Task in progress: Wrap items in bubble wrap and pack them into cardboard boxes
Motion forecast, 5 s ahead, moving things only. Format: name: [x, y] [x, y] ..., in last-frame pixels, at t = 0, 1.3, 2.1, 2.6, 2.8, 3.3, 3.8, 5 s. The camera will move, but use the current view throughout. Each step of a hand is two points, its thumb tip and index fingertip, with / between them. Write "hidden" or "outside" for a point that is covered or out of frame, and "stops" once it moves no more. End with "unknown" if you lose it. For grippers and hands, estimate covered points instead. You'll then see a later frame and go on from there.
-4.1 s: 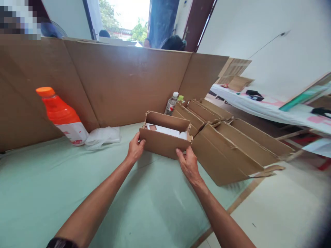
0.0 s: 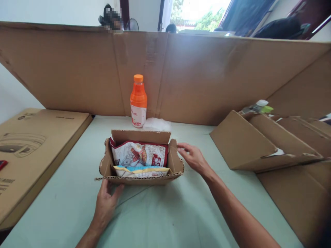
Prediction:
cardboard box with snack bags: [141, 160] [139, 159] [140, 156] [156, 134] stops
long bubble wrap strip: hidden [161, 117] [187, 163] [184, 168] [183, 211] outside stops
left hand: [122, 182]/[116, 174] [123, 183]/[117, 176] [126, 174]/[120, 166] [130, 190]/[123, 175] [129, 199]/[124, 183] [125, 174]/[118, 160] [137, 159]/[132, 148] [139, 193]/[140, 177]
right hand: [176, 149]/[169, 146] [173, 113]/[168, 111] [167, 181]/[165, 164] [189, 186]/[188, 180] [182, 236]/[175, 229] [181, 194]/[178, 182] [177, 154]/[177, 146] [170, 173]/[169, 157]

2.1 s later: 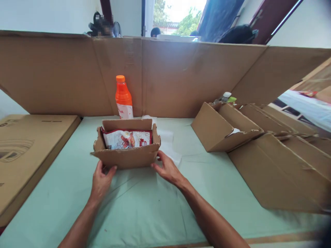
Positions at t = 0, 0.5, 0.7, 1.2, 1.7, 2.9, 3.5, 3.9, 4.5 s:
cardboard box with snack bags: [128, 145] [140, 126] stops
long bubble wrap strip: [169, 147] [166, 152] [163, 182] [134, 207] [134, 207] [134, 207] [132, 226] [136, 208] [133, 215]
left hand: [117, 164]/[111, 158] [121, 177]/[114, 166] [121, 184]/[116, 173] [116, 164]/[109, 153] [127, 151]/[121, 142] [130, 178]/[130, 165] [133, 220]/[141, 208] [132, 221]/[136, 202] [133, 232]/[138, 215]
right hand: [153, 165]/[151, 151] [173, 167]/[172, 164] [166, 206]/[161, 202] [163, 171]/[161, 164] [161, 142]/[161, 137] [156, 159]/[154, 146] [171, 246]/[151, 225] [152, 213]/[150, 199] [151, 223]/[143, 218]

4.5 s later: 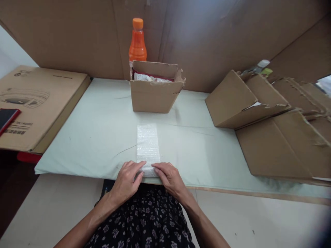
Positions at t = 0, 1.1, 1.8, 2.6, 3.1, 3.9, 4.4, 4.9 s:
cardboard box with snack bags: [156, 88] [156, 88] [156, 88] [158, 86] [158, 84] [154, 109] [272, 165] [283, 151]
long bubble wrap strip: [148, 152] [148, 158] [147, 157] [161, 62] [152, 80] stops
left hand: [142, 171]/[147, 161] [141, 165]/[143, 154] [145, 158]/[139, 146] [142, 97]/[148, 96] [136, 93]/[134, 77] [140, 124]/[135, 119] [219, 148]/[215, 136] [234, 162]/[237, 146]
right hand: [157, 168]/[151, 164] [157, 166]/[155, 158] [151, 163]/[151, 151] [168, 71]/[168, 70] [179, 72]/[177, 71] [176, 125]/[179, 119] [251, 192]/[267, 193] [238, 179]/[259, 174]

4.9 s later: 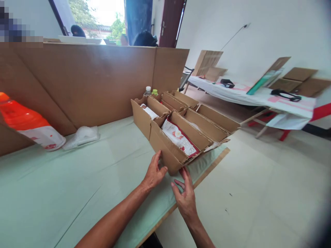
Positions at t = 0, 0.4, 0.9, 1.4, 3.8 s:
long bubble wrap strip: [39, 144] [39, 144] [39, 144] [172, 143] hidden
left hand: [165, 168]/[162, 152] [158, 192]/[162, 182] [156, 195]/[162, 191] [181, 131]/[189, 129] [120, 103]/[124, 103]
right hand: [174, 182]/[181, 167] [192, 183]/[187, 177] [215, 120]/[210, 118] unknown

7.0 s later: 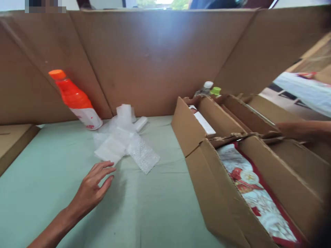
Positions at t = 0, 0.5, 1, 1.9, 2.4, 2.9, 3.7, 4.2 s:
cardboard box with snack bags: [251, 196] [251, 196] [251, 196] [251, 196] [251, 196] [234, 183] [70, 204] [93, 152]
pile of bubble wrap pieces: [120, 138] [120, 138] [120, 138] [112, 127] [111, 127] [113, 112] stops
left hand: [112, 176]/[118, 172] [101, 180]/[108, 176] [102, 181]/[109, 175] [103, 150]/[106, 143] [106, 150]/[108, 141] [73, 226]/[82, 205] [44, 239]/[48, 210] [78, 179]/[76, 174]

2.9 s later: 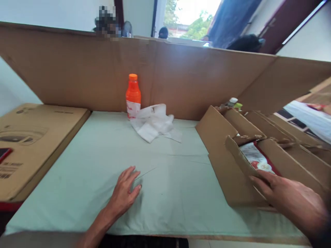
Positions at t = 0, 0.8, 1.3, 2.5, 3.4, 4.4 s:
cardboard box with snack bags: [261, 172] [143, 165] [151, 135] [151, 132] stops
short bubble wrap strip: hidden hidden hidden [183, 137] [180, 133] [192, 161]
left hand: [137, 183]/[140, 172] [122, 186]/[115, 171] [135, 153]/[130, 151] [134, 154]/[128, 145] [127, 172]/[123, 164] [192, 208]/[196, 201]
right hand: [248, 176]/[250, 176] [177, 187]/[177, 169] [175, 148]/[169, 139] [175, 160]/[174, 151] [182, 137]/[179, 137] [203, 166]/[195, 161]

